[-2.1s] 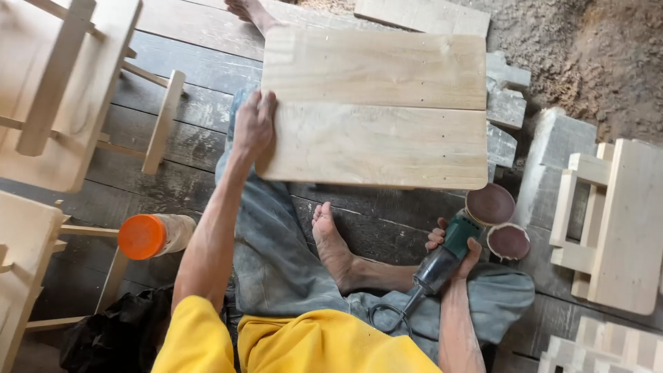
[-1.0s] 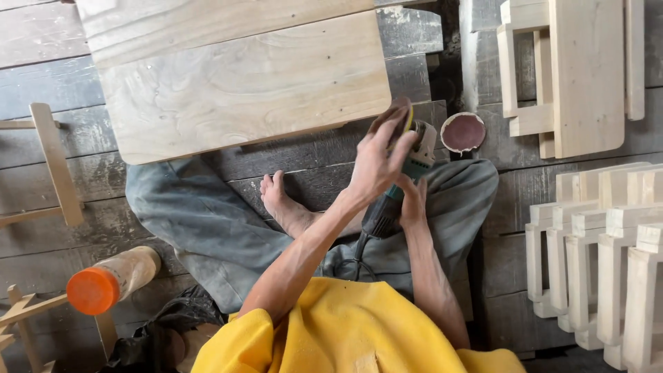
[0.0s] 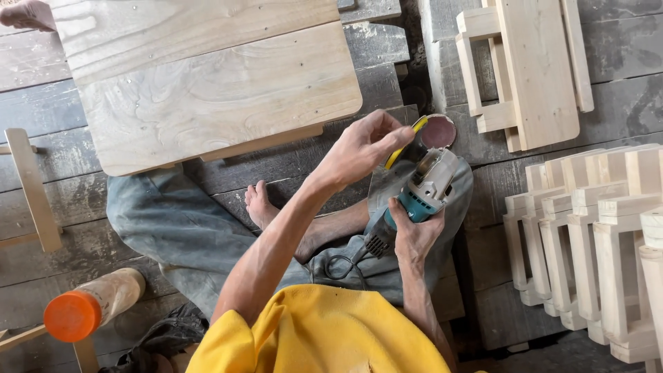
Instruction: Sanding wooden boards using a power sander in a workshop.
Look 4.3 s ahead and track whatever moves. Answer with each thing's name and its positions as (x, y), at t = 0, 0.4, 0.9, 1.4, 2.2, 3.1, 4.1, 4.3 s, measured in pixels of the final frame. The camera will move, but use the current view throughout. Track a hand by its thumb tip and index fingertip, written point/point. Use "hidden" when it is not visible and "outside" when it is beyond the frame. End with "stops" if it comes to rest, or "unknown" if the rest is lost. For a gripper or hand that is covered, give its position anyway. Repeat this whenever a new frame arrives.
teal and black power sander: (417, 193) (411, 196) (417, 196) (416, 198) (408, 201) (406, 205) (386, 208) (372, 209)
maroon sanding disc: (403, 140) (388, 145) (398, 147) (404, 146) (403, 142) (402, 145) (384, 148) (375, 141)
left hand: (411, 133)/(401, 139) (398, 117)/(396, 130) (404, 152)/(403, 144) (402, 156)/(409, 140) (393, 161)/(396, 162) (394, 171)/(393, 172) (393, 177)/(381, 155) (394, 164)/(371, 146)
right hand: (389, 196)/(417, 186) (381, 201)/(425, 184) (385, 201)/(411, 186) (390, 203)/(403, 190) (393, 203)/(405, 177) (435, 205)/(393, 195) (389, 206)/(387, 180) (378, 197)/(374, 178)

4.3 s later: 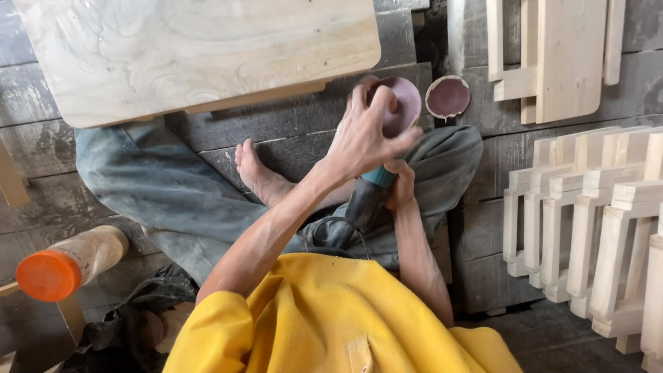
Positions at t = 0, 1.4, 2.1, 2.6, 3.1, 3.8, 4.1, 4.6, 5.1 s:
teal and black power sander: (375, 178) (351, 152) (354, 147) (353, 149) (354, 148) (353, 148) (352, 147) (354, 148) (354, 159)
maroon sanding disc: (397, 106) (364, 93) (365, 87) (366, 81) (368, 92) stops
left hand: (416, 134)/(391, 111) (366, 106)/(367, 107) (342, 79)/(344, 89) (354, 91)/(362, 86) (363, 108)/(363, 112) (341, 95)/(341, 86) (338, 94)/(338, 92) (339, 95)/(340, 94) (360, 105)/(355, 111)
right hand: (383, 166)/(380, 144) (377, 101)/(373, 109) (386, 114)/(379, 115) (379, 112)/(377, 112) (387, 95)/(389, 88) (389, 101)/(391, 93) (387, 100)/(389, 93) (387, 103)/(388, 96) (369, 107)/(370, 111)

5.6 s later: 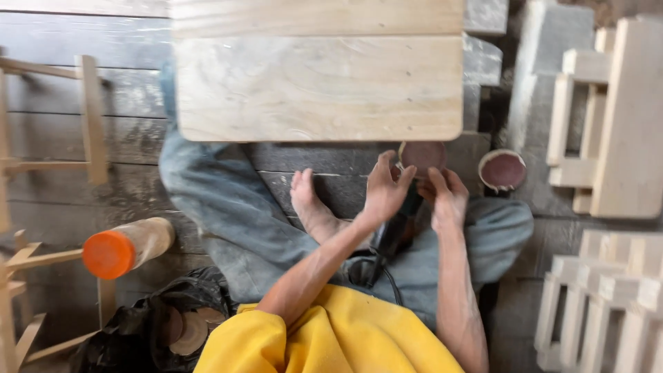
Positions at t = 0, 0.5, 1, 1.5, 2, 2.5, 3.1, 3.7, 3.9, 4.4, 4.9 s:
left hand: (413, 167)/(394, 153) (300, 65)/(277, 13) outside/(188, 25) (189, 51)/(189, 34) (390, 3)/outside (516, 100)/(519, 36) outside outside (411, 66)/(383, 6) (474, 175)/(483, 126) (298, 117)/(303, 107)
right hand: (431, 169)/(432, 170) (462, 181)/(462, 181) (459, 180)/(455, 180) (455, 180)/(452, 180) (454, 180)/(449, 179) (454, 175)/(449, 175) stops

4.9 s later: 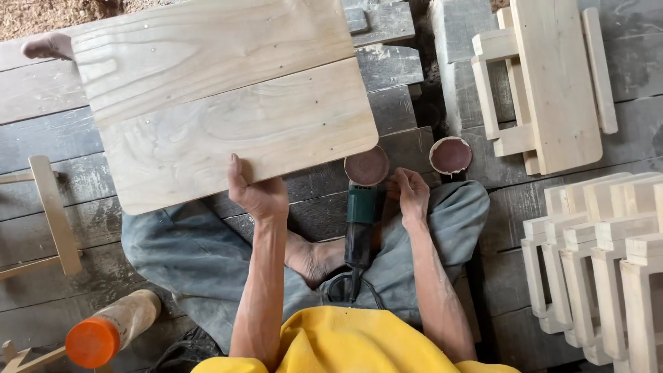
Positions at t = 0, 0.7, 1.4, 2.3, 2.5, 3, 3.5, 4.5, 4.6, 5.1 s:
wooden folding stool: (228, 91) (213, 103) (222, 114) (271, 88) (266, 92) (262, 81) (271, 77) (266, 108) (260, 111) (255, 165)
left hand: (231, 159)/(235, 148) (148, 138)/(164, 133) (141, 153)/(156, 153) (183, 66)/(197, 58) (182, 68)/(198, 70) (295, 80)/(294, 25) outside (182, 181)/(154, 144) (176, 197)/(146, 163) (161, 285)/(138, 251)
right hand: (399, 170)/(396, 171) (398, 170)/(397, 171) (308, 99)/(309, 85) (337, 97)/(341, 89) (335, 102)/(338, 93) (337, 106)/(340, 96) (333, 103)/(336, 99) (346, 137)/(360, 145) (357, 134)/(371, 129) (434, 107)/(409, 117)

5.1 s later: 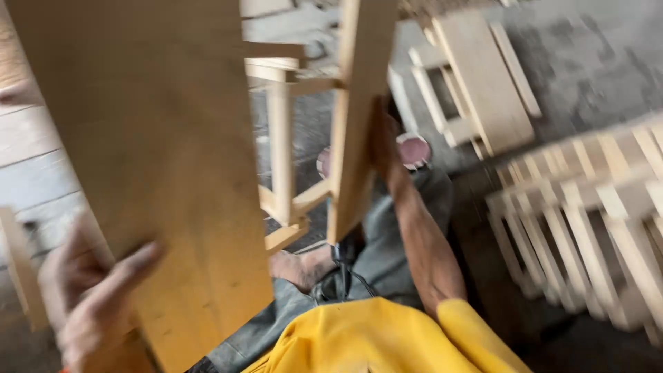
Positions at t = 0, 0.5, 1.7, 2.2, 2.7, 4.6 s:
wooden folding stool: (233, 155) (272, 134) (500, 17) (520, 21) (488, 48) (458, 73)
teal and black power sander: (346, 247) (346, 247) (346, 247) (346, 247) (346, 247) (342, 198)
maroon sanding disc: (324, 163) (324, 163) (324, 163) (324, 163) (324, 163) (340, 152)
left hand: (156, 251)/(132, 225) (235, 157)/(206, 124) (424, 83)/(398, 56) (454, 107)/(439, 99) (415, 122)/(412, 119) unknown
right hand: (381, 96)/(364, 113) (278, 154)/(271, 169) (458, 3)/(449, 31) unknown

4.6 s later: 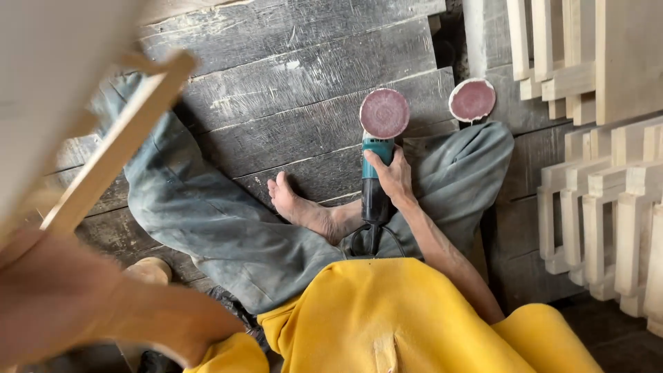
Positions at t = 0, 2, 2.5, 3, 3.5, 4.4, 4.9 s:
teal and black power sander: (377, 166) (377, 186) (380, 183) (367, 188) stops
maroon sanding disc: (384, 113) (385, 125) (386, 130) (378, 132) stops
wooden folding stool: hidden (262, 14) (261, 22) (257, 15) (268, 11) (253, 9) (245, 9)
right hand: (366, 152)/(387, 149) (361, 154)/(389, 135) (356, 163)/(386, 145) (407, 160)/(427, 147) (277, 165)/(258, 122) (271, 153)/(262, 99) (292, 80)/outside

